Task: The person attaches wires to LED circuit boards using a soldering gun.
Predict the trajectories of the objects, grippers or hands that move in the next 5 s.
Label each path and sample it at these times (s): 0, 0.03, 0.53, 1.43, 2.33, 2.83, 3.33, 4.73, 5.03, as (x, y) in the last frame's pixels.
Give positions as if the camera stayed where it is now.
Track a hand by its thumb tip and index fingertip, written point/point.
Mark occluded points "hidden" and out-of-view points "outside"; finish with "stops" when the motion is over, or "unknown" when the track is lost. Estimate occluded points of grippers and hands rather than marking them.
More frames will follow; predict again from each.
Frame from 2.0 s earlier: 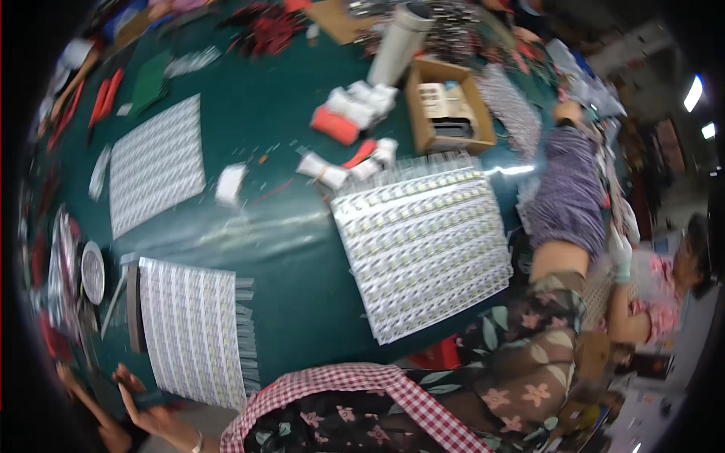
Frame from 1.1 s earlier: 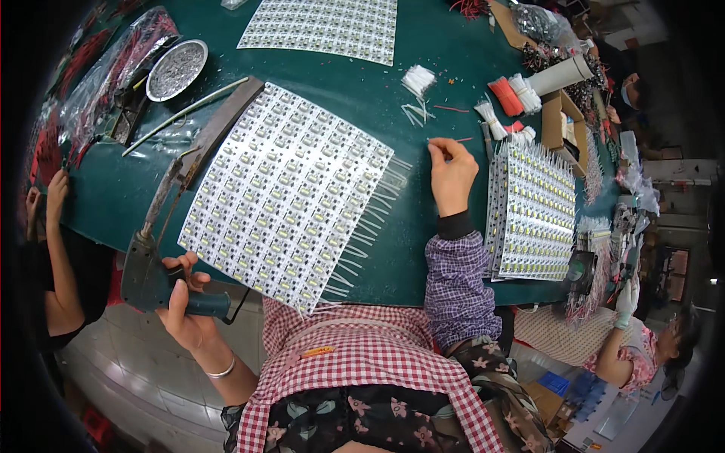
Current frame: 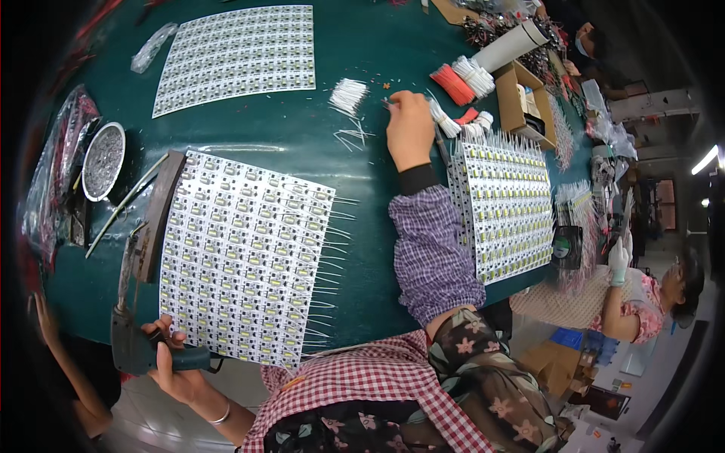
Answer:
dark green soldering gun: (134, 343) (133, 345) (140, 349) (179, 347) (232, 332) (239, 329) (228, 346) (236, 334) (236, 334)
small bunch of white wires: (351, 138) (351, 138) (345, 135) (281, 220) (280, 232) (280, 234) (282, 233) (276, 241) (275, 242)
left hand: (160, 346)/(144, 323) (160, 346)/(144, 322) (170, 351)/(146, 327) (222, 359)/(187, 329) (256, 339)/(242, 332) (261, 338)/(248, 331) (259, 352)/(233, 332) (257, 342)/(244, 334) (257, 342)/(246, 334)
right hand: (388, 106)/(391, 104) (390, 105)/(392, 101) (354, 139)/(360, 132) (305, 220)/(302, 216) (303, 237)/(295, 231) (303, 237)/(296, 231) (303, 237)/(296, 231) (294, 248)/(288, 240) (293, 247)/(287, 240)

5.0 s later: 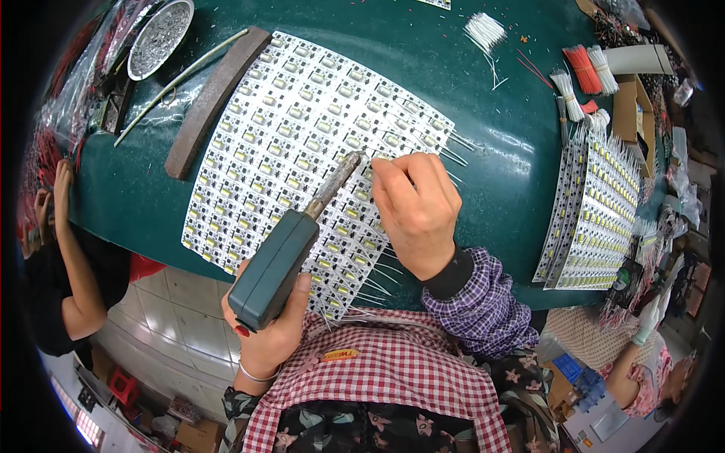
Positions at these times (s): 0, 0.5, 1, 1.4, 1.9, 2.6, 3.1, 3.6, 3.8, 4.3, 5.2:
dark green soldering gun: (278, 264) (265, 276) (257, 279) (262, 281) (274, 277) (264, 284) (267, 281) (183, 264) (187, 267) (184, 219) (185, 259)
small bunch of white wires: (369, 161) (369, 161) (387, 177) (365, 164) (365, 164) (364, 165) (362, 164) (354, 148) (375, 144) hidden hidden
left hand: (301, 280)/(289, 266) (295, 287)/(279, 273) (290, 291)/(267, 267) (292, 290)/(273, 276) (298, 289)/(285, 275) (293, 296)/(278, 279) (299, 294)/(285, 279) (216, 289)/(212, 267) (233, 297)/(222, 265) (225, 263)/(226, 258) (225, 288)/(216, 252)
right hand: (382, 176)/(382, 164) (384, 177)/(381, 165) (410, 195)/(403, 180) (382, 177)/(381, 169) (387, 176)/(381, 166) (391, 181)/(379, 168) (389, 183)/(377, 169) (354, 183)/(357, 179) (364, 185)/(367, 183) (658, 211)/(667, 195) (486, 216)/(499, 209)

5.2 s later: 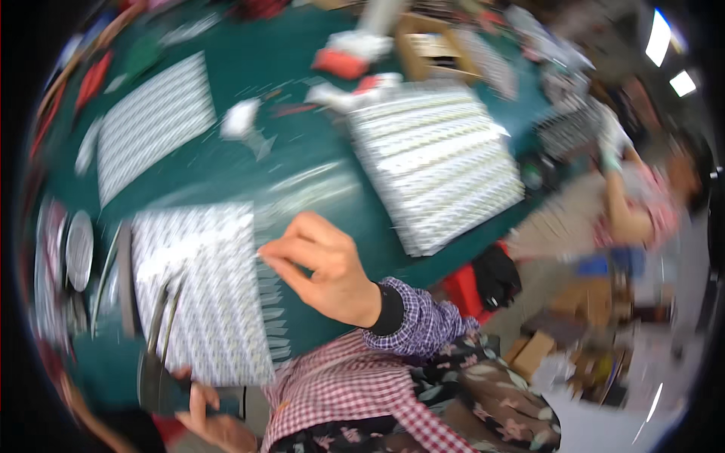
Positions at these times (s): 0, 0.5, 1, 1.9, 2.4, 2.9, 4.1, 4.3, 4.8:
dark green soldering gun: (161, 383) (210, 391) (218, 380) (223, 379) (220, 378) (221, 376) (214, 389) (216, 387) (224, 383)
small bunch of white wires: hidden (223, 284) (223, 279) (223, 279) (222, 280) (222, 279) (238, 281) (221, 284) (221, 282)
left hand: (192, 392)/(178, 373) (235, 391)/(208, 379) (242, 384)/(223, 373) (244, 379)/(229, 371) (241, 379)/(230, 373) (242, 376)/(231, 371) (236, 383)/(225, 379) (239, 385)/(228, 380) (245, 385)/(228, 375)
right hand: (275, 256)/(270, 248) (235, 288)/(230, 285) (236, 284)/(230, 282) (236, 283)/(233, 284) (235, 283)/(233, 284) (235, 283)/(233, 284) (252, 283)/(243, 278) (234, 286)/(228, 283) (232, 282)/(229, 280)

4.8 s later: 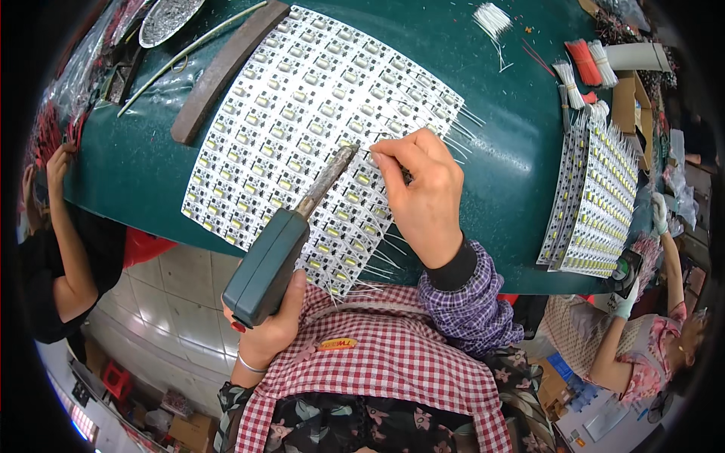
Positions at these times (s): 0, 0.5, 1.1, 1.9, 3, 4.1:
dark green soldering gun: (270, 262) (270, 266) (274, 266) (233, 274) (175, 235) (196, 249)
few short white wires: (502, 59) (502, 59) (502, 59) (502, 59) (502, 59) (467, 85)
left hand: (297, 277)/(282, 255) (298, 280)/(285, 265) (301, 280)/(288, 263) (274, 283)/(248, 256) (223, 282)/(228, 221) (252, 268)/(209, 223)
right hand: (382, 159)/(383, 154) (379, 157)/(381, 156) (380, 158)/(381, 156) (383, 158)/(380, 163) (258, 338)/(229, 263) (476, 96)/(478, 93)

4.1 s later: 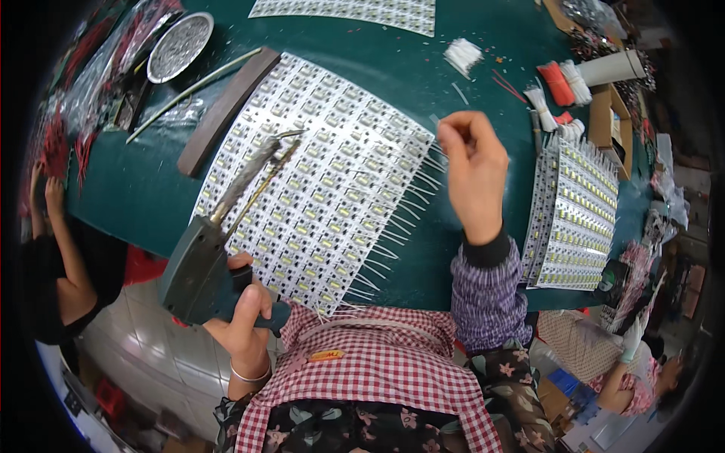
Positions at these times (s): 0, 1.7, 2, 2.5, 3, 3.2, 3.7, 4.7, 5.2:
dark green soldering gun: (199, 270) (257, 308) (261, 305) (256, 306) (265, 308) (269, 307) (260, 316) (249, 314) (257, 312)
few short white wires: (436, 121) (342, 198) (342, 198) (352, 212) (340, 205) (340, 204) (340, 203) (334, 204) (343, 201)
left hand: (248, 288)/(211, 247) (286, 311)/(275, 296) (287, 310)/(277, 295) (283, 310)/(271, 297) (287, 317)/(277, 300) (289, 318)/(281, 303) (284, 323)/(272, 306) (279, 317)/(264, 295) (285, 316)/(274, 301)
right hand: (445, 131)/(446, 128) (355, 208)/(355, 208) (355, 207)/(356, 210) (364, 224)/(362, 216) (352, 214)/(353, 210) (351, 214)/(352, 209) (351, 211)/(353, 208) (350, 208)/(351, 202) (354, 208)/(358, 205)

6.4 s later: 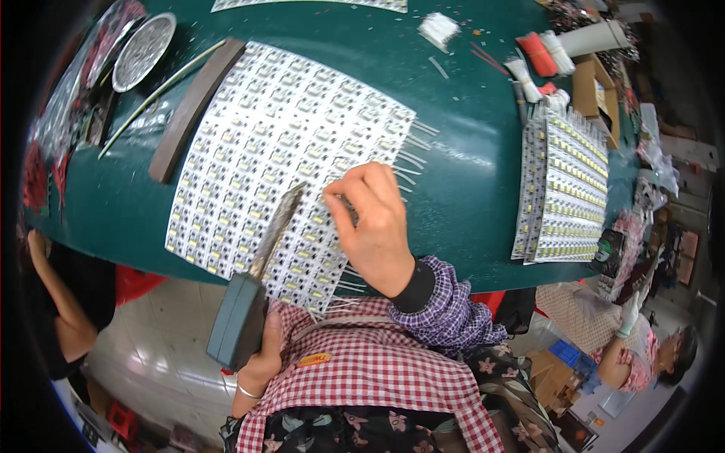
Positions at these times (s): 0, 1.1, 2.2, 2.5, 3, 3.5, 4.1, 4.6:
dark green soldering gun: (239, 316) (249, 315) (247, 319) (241, 315) (235, 309) (236, 314) (242, 324) (254, 319)
few short white wires: (324, 190) (317, 205) (318, 205) hidden hidden hidden hidden hidden
pinch of white wires: hidden hidden hidden hidden (440, 37) (442, 42) (318, 210) (321, 213)
left hand: (268, 316)/(250, 293) (277, 317)/(262, 303) (274, 320)/(261, 307) (270, 318)/(254, 299) (263, 312)/(245, 289) (266, 317)/(247, 295) (274, 331)/(252, 306) (279, 327)/(265, 313)
right hand: (332, 200)/(337, 193) (329, 208)/(333, 207) (332, 210)/(334, 209) (330, 213)/(334, 209) (440, 43)/(445, 43) (448, 48)/(451, 46) (337, 217)/(336, 212) (338, 217)/(335, 214)

